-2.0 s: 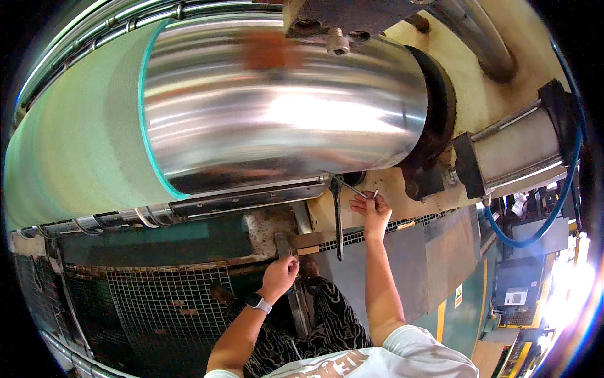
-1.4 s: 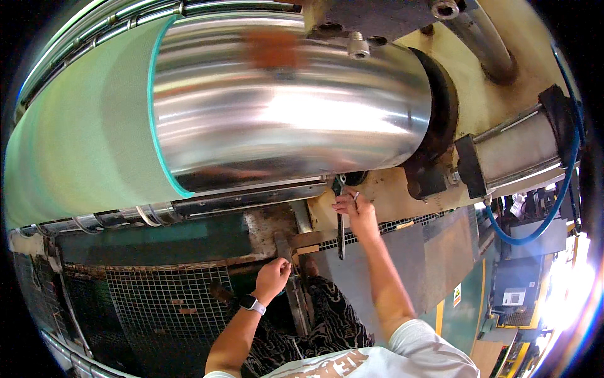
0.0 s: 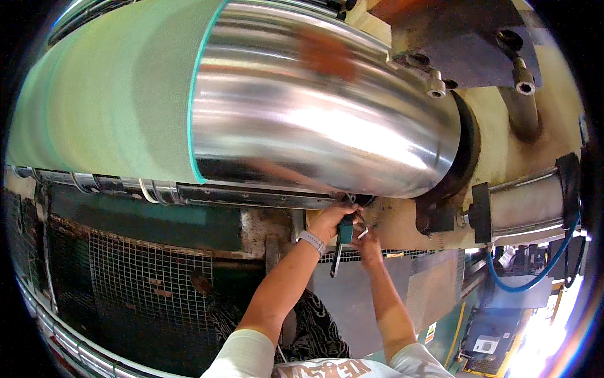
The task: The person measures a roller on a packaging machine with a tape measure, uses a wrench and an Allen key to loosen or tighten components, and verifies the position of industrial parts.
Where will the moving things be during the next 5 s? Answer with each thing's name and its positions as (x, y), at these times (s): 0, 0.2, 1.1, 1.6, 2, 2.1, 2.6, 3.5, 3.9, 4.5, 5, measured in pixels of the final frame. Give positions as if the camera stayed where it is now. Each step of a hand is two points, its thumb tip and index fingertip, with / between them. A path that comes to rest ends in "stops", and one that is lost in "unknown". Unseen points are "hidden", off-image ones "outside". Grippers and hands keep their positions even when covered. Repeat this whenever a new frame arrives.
teal tape measure: (345, 231) (348, 236) (359, 242) (341, 279) (275, 268) (259, 261) (237, 248) (248, 233) (244, 232) (237, 234) (246, 234)
silver Allen key: (361, 232) hidden hidden (349, 261) (269, 229) (256, 217) (250, 207) (257, 208) (253, 203) (250, 210) (251, 203)
black adjustable wrench: (337, 252) (335, 257) (349, 207) (360, 230) (328, 230) (310, 232) (315, 218) (321, 233) (323, 217) (335, 233) (312, 220)
steel shaft with collars: (160, 191) (160, 191) (161, 189) (161, 191) (143, 187) (135, 188) (136, 188) (155, 186) (163, 181) (152, 188) (134, 187)
left hand: (357, 205)/(359, 208) (355, 205)/(358, 209) (360, 210)/(365, 216) (346, 246)/(351, 252) (273, 234)/(280, 242) (261, 224)/(267, 235) (251, 214)/(253, 228) (259, 200)/(260, 211) stops
right hand: (362, 227)/(361, 223) (335, 243)/(338, 236) (326, 240)/(327, 238) (374, 256)/(371, 250) (383, 244)/(381, 241) (381, 238)/(381, 236) (383, 218)/(387, 220) (346, 245)/(345, 251) (324, 220)/(323, 223) (371, 260)/(371, 262) (388, 225)/(385, 226)

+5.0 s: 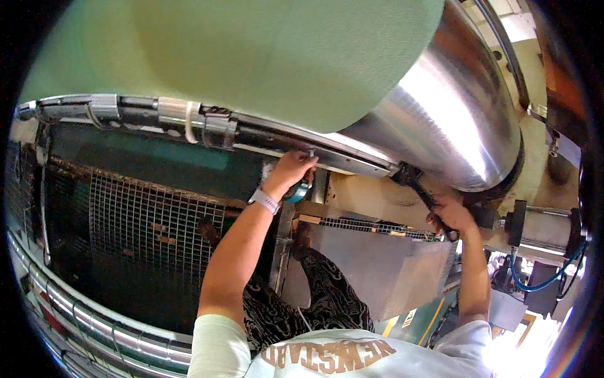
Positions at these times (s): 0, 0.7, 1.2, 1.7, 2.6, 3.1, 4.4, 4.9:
teal tape measure: (297, 192) (298, 193) (292, 193) (264, 257) (70, 242) (24, 178) hidden hidden
black adjustable wrench: (427, 199) (419, 199) (431, 194) (436, 234) (436, 234) (436, 234) (436, 234) hidden
steel shaft with collars: (200, 124) (201, 120) (198, 121) (188, 113) stops
left hand: (317, 159)/(312, 168) (319, 161)/(312, 173) (317, 159)/(310, 172) (277, 216)/(279, 226) (80, 234)/(82, 233) (32, 169)/(33, 164) (21, 140)/(25, 135) (27, 130)/(27, 130)
right hand: (434, 208)/(430, 209) (432, 206)/(428, 207) (431, 196)/(429, 197) (390, 266)/(380, 266) (290, 205)/(286, 216) (112, 169)/(110, 177) (130, 132)/(126, 138) (134, 130)/(135, 131)

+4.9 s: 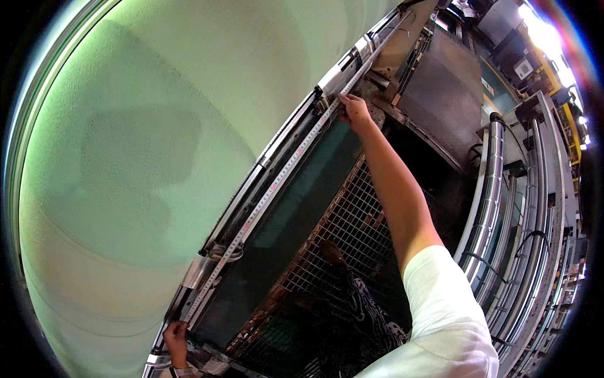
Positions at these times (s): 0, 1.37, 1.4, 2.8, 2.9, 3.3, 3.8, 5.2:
silver Allen key: hidden hidden hidden hidden hidden (266, 226) (225, 295) (203, 305)
left hand: (185, 325)/(184, 325) (185, 315)/(184, 315) (185, 313)/(183, 312) (185, 328)/(185, 329) (184, 324)/(183, 326) (188, 326)/(186, 328) (192, 310)/(191, 311) (194, 312)/(192, 312)
right hand: (339, 94)/(337, 99) (347, 116)/(340, 124) (348, 122)/(343, 130) (260, 168)/(260, 160) (265, 166)/(265, 158) (274, 215)/(268, 213) (240, 308)/(244, 300) (187, 294)/(193, 299)

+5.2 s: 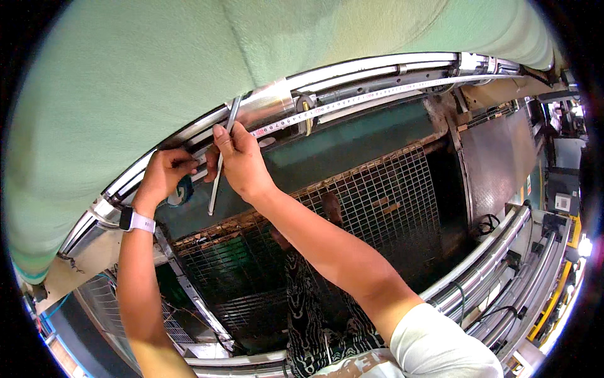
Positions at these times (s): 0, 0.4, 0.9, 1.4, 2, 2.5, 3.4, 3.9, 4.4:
teal tape measure: (180, 192) (175, 191) (170, 189) (167, 189) (165, 191) (164, 191) stops
silver Allen key: (223, 154) (251, 127) (283, 107) hidden hidden (308, 104) (274, 116) (272, 116) (269, 117)
left hand: (195, 164)/(191, 165) (188, 164)/(185, 168) (181, 161)/(179, 164) (178, 161)/(175, 167) (178, 162)/(175, 169) (179, 163)/(175, 171) (173, 168)/(169, 175) stops
right hand: (216, 127)/(215, 140) (262, 165)/(263, 182) (313, 127)/(319, 142) (330, 98)/(346, 111) (328, 98)/(345, 112) (325, 105)/(334, 117) (315, 142)/(321, 141) (311, 143)/(321, 143) (310, 144)/(318, 144)

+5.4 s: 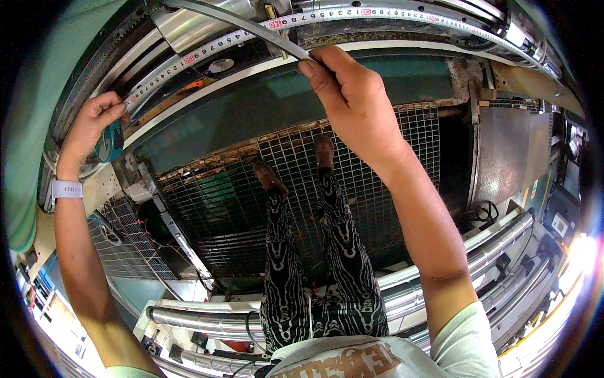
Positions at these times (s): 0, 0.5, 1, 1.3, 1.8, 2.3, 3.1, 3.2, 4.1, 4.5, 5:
teal tape measure: (110, 142) (111, 141) (110, 141) (110, 141) (108, 142) (107, 141) (108, 140) (108, 140) (110, 144) (118, 137) (177, 226)
silver Allen key: (245, 24) (243, 24) (244, 25) (245, 25) (247, 26) (249, 25) (253, 26) (253, 25) (266, 79) (335, 47) (421, 114)
left hand: (124, 106)/(120, 116) (123, 106)/(119, 117) (123, 107)/(118, 115) (123, 106)/(118, 116) (122, 108)/(115, 117) (122, 107)/(114, 116) (123, 105)/(117, 114) (123, 104)/(118, 114) (121, 113)/(119, 118) (122, 108)/(121, 114) (201, 185)/(203, 186)
right hand: (307, 67)/(317, 68) (305, 71)/(320, 73) (304, 68)/(310, 66) (305, 70)/(318, 71) (305, 71)/(317, 70) (306, 69)/(318, 69) (305, 67)/(318, 69) (307, 67)/(319, 69) (308, 109)/(327, 110) (324, 49)/(319, 53) (326, 102)/(322, 111)

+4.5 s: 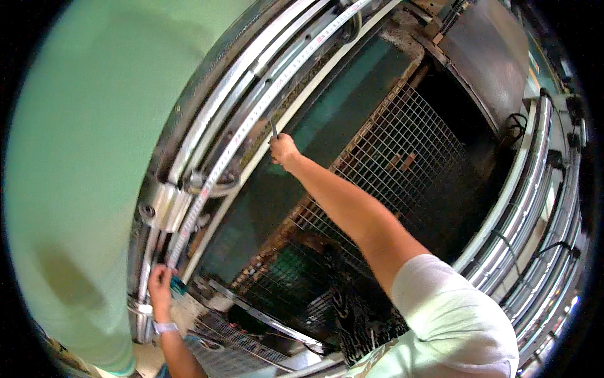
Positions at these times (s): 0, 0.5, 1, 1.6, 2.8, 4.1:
teal tape measure: (176, 285) (232, 321) (405, 164) (439, 103) (463, 23) (504, 3)
silver Allen key: (274, 129) (370, 122) (462, 127) outside (477, 7) hidden
left hand: (168, 268)/(170, 272) (234, 294)/(237, 293) (416, 125)/(418, 136) (435, 79)/(437, 92) (464, 5)/(440, 9) outside
right hand: (268, 137)/(268, 143) (299, 173)/(303, 182) (464, 125)/(458, 126) outside (477, 7)/(475, 12) unknown

